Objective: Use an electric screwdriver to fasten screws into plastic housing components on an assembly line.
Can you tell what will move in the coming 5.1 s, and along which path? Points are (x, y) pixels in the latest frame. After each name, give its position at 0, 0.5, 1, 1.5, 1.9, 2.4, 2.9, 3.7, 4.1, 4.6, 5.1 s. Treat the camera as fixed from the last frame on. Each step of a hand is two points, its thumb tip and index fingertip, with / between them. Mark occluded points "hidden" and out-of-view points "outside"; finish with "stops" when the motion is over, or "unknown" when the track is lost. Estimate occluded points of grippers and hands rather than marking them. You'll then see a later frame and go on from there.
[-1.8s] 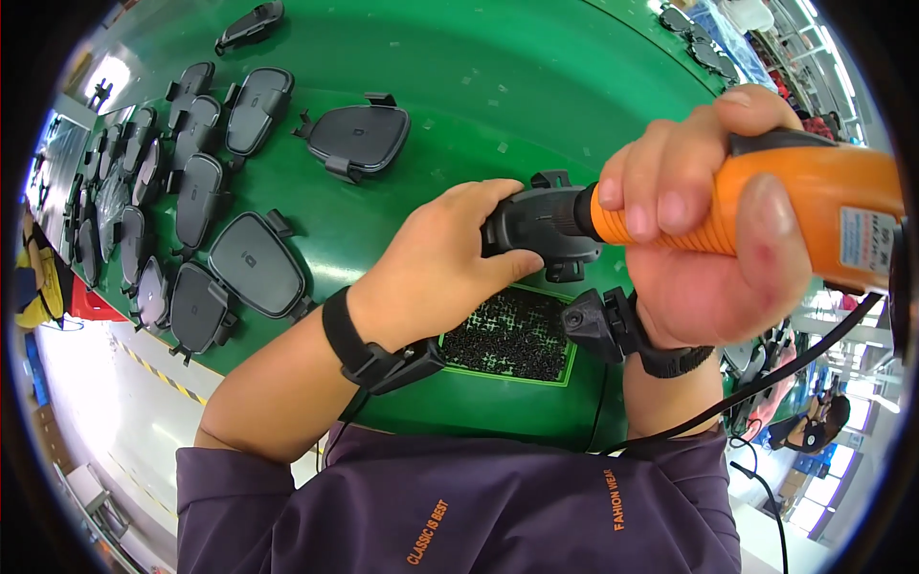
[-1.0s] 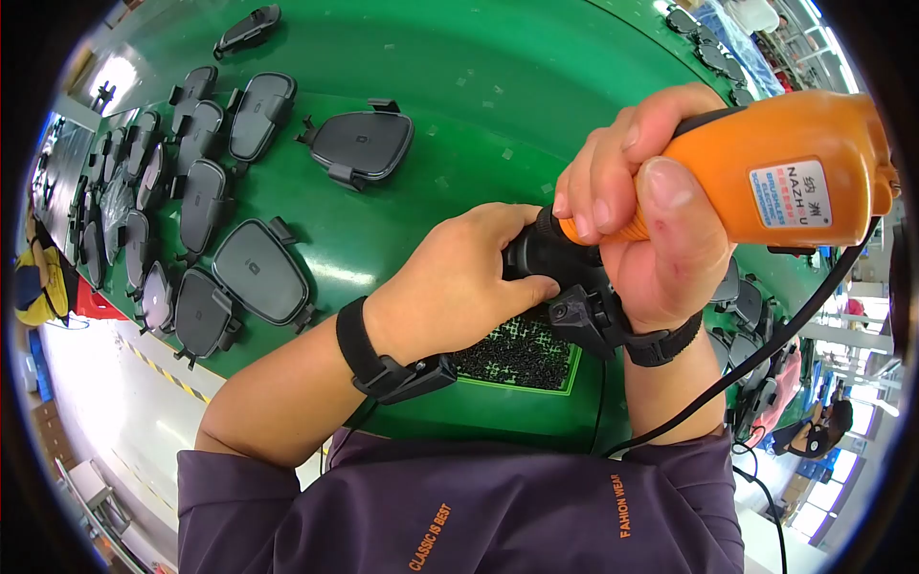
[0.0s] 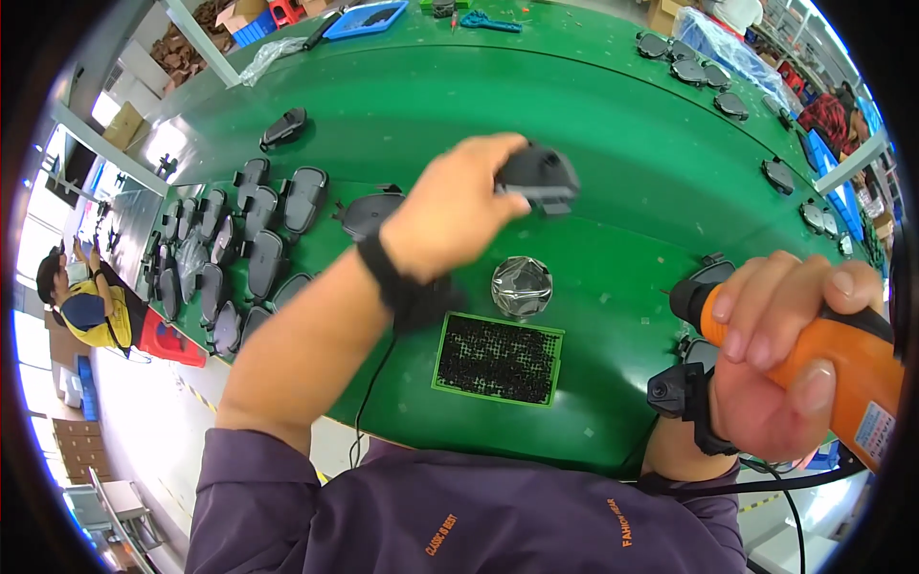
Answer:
orange electric screwdriver: (804, 359) (798, 344) (789, 346) (793, 347) (775, 339) (751, 329) (720, 318) (660, 340) (667, 265) (666, 201) (652, 195)
black plastic phone holder housing: (534, 178) (449, 124) (448, 138) stops
black plastic phone holder housing: (370, 215) (370, 215) (399, 196) (526, 283) (516, 281) stops
left hand: (515, 207)/(513, 146) (403, 154)/(422, 112) (378, 223)/(394, 176) (523, 267)/(515, 249) (505, 264)/(493, 237) (498, 375)/(505, 364) (525, 366)/(525, 353) (529, 362)/(532, 341) (510, 318)/(511, 304) (503, 320)/(507, 308) (510, 313)/(512, 302)
right hand: (811, 414)/(840, 282) (789, 357)/(803, 247) (788, 339)/(793, 226) (793, 335)/(789, 205) unknown

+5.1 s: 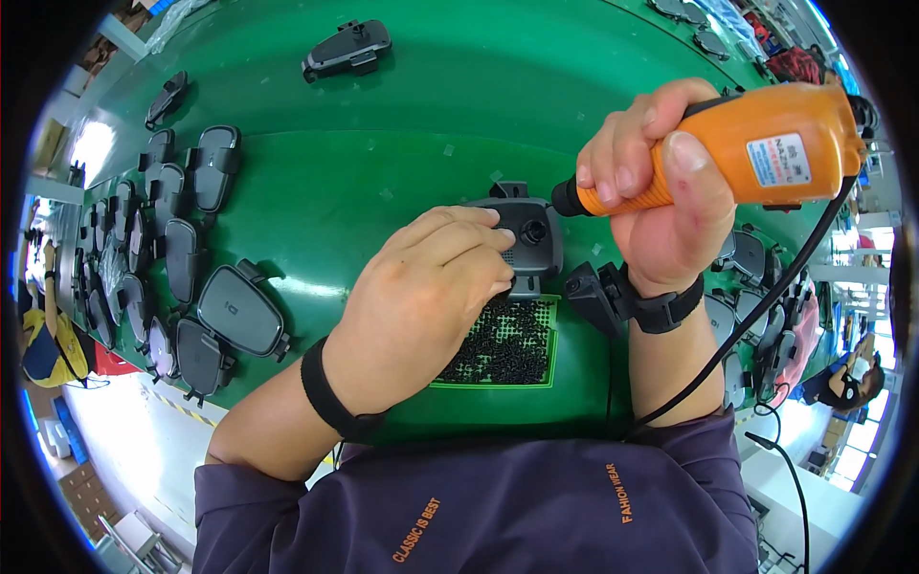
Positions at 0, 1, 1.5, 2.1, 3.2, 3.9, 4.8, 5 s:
orange electric screwdriver: (715, 158) (672, 333) (644, 376) (586, 293) (786, 344) (822, 314) (834, 350) (822, 358)
black plastic phone holder housing: (505, 240) (495, 246) (495, 246) (499, 245) (521, 223) (504, 221) stops
left hand: (495, 284)/(498, 271) (484, 290)/(470, 274) (487, 301)/(477, 285) (483, 284)/(481, 200) (500, 262)/(501, 180) (495, 362)/(501, 346) (531, 300)/(544, 288) (527, 302)/(539, 289)
right hand: (683, 148)/(648, 116) (760, 467)/(749, 234) (705, 420)/(632, 195) (610, 340)/(508, 141) (828, 412)/(847, 267) (853, 353)/(831, 164) (849, 404)/(845, 240) (822, 425)/(827, 251)

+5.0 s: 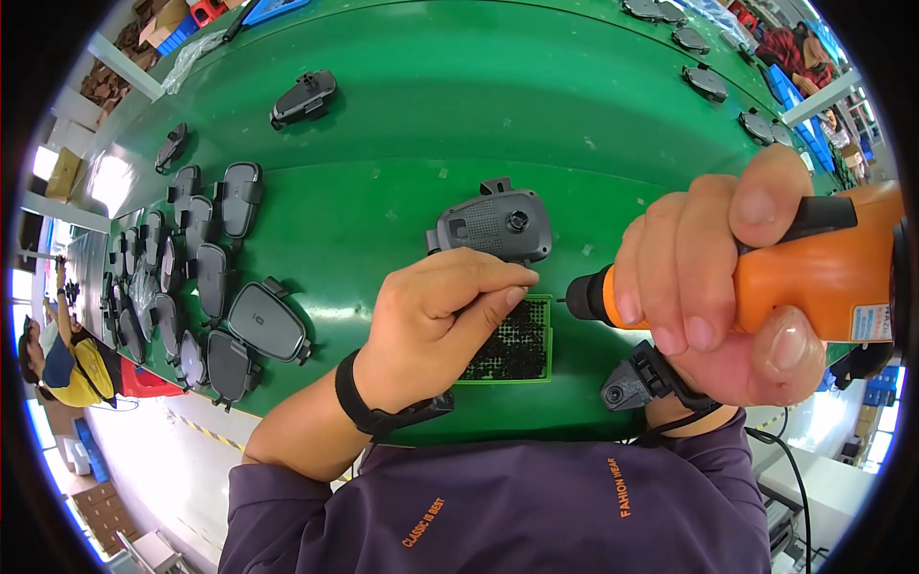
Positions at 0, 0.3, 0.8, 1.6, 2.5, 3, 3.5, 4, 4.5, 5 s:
orange electric screwdriver: (761, 280) (739, 280) (712, 287) (723, 304) (717, 216) (689, 193) (677, 200) (681, 255) (621, 203) (544, 93)
left hand: (512, 295)/(521, 281) (516, 299)/(522, 284) (516, 313)/(515, 299) (528, 316)/(531, 303) (487, 270)/(488, 257) (484, 277)/(488, 264) (486, 267)/(486, 259) (493, 277)/(492, 261) (489, 270)/(479, 254) (481, 235)/(454, 193)
right hand: (780, 350)/(745, 178) (794, 357)/(772, 217) (769, 371)/(742, 209) (765, 406)/(756, 250) (731, 227)/(681, 135) (643, 200)/(615, 148) (645, 217)/(620, 180) (768, 323)/(697, 166) (746, 235)/(611, 71) (498, 94)/(461, 49)

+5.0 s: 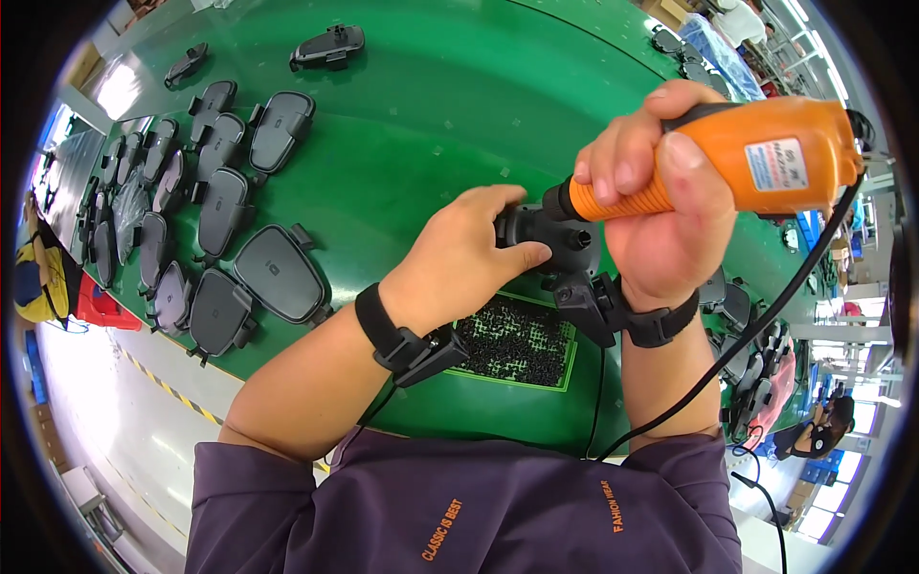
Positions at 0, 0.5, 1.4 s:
orange electric screwdriver: (711, 165) (672, 141) (671, 141)
left hand: (540, 242)/(520, 195) (543, 257)/(523, 220) (547, 256)/(528, 216)
right hand: (688, 152)/(650, 93) (609, 119)/(595, 101) (595, 128)/(591, 111)

